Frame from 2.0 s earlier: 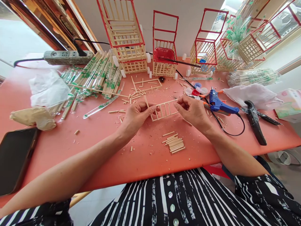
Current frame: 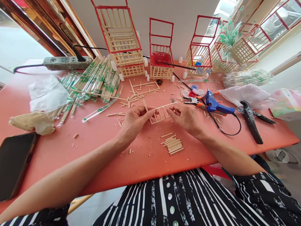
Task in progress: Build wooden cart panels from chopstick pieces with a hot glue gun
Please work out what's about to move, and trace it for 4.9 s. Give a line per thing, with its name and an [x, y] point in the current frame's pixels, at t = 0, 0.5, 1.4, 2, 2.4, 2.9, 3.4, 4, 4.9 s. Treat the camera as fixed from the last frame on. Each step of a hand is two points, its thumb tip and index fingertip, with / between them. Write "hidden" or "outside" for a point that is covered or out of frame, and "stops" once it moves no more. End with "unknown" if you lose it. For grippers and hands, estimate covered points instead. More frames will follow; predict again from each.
left hand: [158, 109]/[157, 113] [159, 109]/[158, 113] [153, 104]/[152, 106] [158, 108]/[156, 110] [159, 108]/[156, 110] [159, 108]/[157, 110] stops
right hand: [169, 110]/[170, 116] [169, 110]/[172, 116] [169, 105]/[174, 108] [167, 111]/[173, 115] [165, 115]/[172, 116] stops

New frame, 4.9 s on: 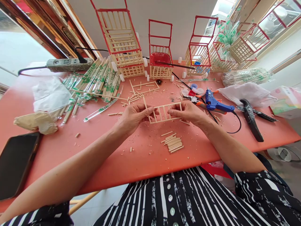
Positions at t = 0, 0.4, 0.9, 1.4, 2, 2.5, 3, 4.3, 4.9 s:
ladder-shaped wooden panel: [164, 113] [164, 114] [162, 115] [163, 115] [164, 115] [164, 115] [164, 114] [166, 102] [166, 102]
left hand: [159, 108]/[156, 111] [159, 108]/[156, 108] [159, 105]/[159, 102] [162, 109]/[161, 113] [162, 111]/[160, 115] [164, 109]/[162, 113] [165, 101]/[166, 103] [174, 109]/[170, 110] [173, 110]/[169, 109]
right hand: [165, 112]/[171, 115] [164, 113]/[169, 115] [165, 113]/[170, 117] [165, 114]/[170, 116] [165, 115]/[169, 116] [165, 116]/[170, 117] [165, 114]/[172, 117] [171, 103]/[172, 108] [170, 103]/[171, 105]

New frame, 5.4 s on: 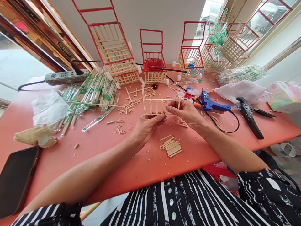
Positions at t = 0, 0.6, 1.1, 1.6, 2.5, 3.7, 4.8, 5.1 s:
ladder-shaped wooden panel: [160, 107] [160, 107] [160, 107] [152, 100] [147, 98] [155, 105] [155, 106] [151, 101]
short wooden stick: hidden hidden hidden hidden hidden [170, 104] [170, 105] [178, 102]
left hand: [169, 114]/[164, 114] [169, 115]/[165, 115] [169, 115]/[164, 115] [161, 106]/[156, 107] [156, 104]/[150, 104] [165, 112]/[160, 112] [165, 113]/[160, 113] [160, 108]/[155, 108]
right hand: [163, 111]/[167, 109] [164, 107]/[166, 107] [163, 107]/[168, 108] [172, 97]/[172, 102] [162, 135]/[163, 137] [170, 101]/[172, 104] [170, 100]/[173, 103] [177, 98]/[180, 101]

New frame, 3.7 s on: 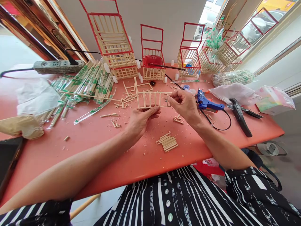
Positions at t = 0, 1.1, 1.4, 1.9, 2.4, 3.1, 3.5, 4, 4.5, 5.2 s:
ladder-shaped wooden panel: [153, 100] [153, 100] [150, 95] [154, 100] [154, 110] [153, 112] [156, 112] stops
short wooden stick: [167, 100] [168, 101] [176, 99] [171, 103] hidden hidden hidden [163, 103] [154, 106] [148, 98]
blue hot glue gun: [206, 102] [206, 102] [206, 102] [206, 102] [206, 102] [206, 102] [206, 102] [206, 102] [206, 102] [229, 74]
left hand: [163, 107]/[158, 107] [163, 107]/[158, 108] [158, 102]/[153, 103] [165, 106]/[159, 107] [148, 113]/[142, 110] [143, 118]/[139, 105] [133, 107]/[125, 116] [171, 112]/[161, 106] [160, 108]/[155, 106] [156, 100]/[152, 101]
right hand: [168, 98]/[169, 100] [168, 96]/[171, 99] [174, 95]/[177, 98] [169, 99]/[172, 102] [167, 107]/[168, 109] [166, 108]/[169, 110] [169, 105]/[170, 107] [161, 107]/[164, 110] [207, 105]/[208, 96] [218, 85]/[218, 85]

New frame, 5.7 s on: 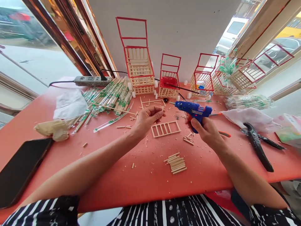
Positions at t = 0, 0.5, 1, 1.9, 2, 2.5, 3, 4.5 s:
right hand: [190, 118]/[187, 122] [189, 122]/[187, 127] [187, 123]/[189, 130] [186, 122]/[190, 129] [186, 122]/[190, 130] [187, 122]/[189, 128] [186, 121]/[189, 126] [187, 122]/[191, 130]

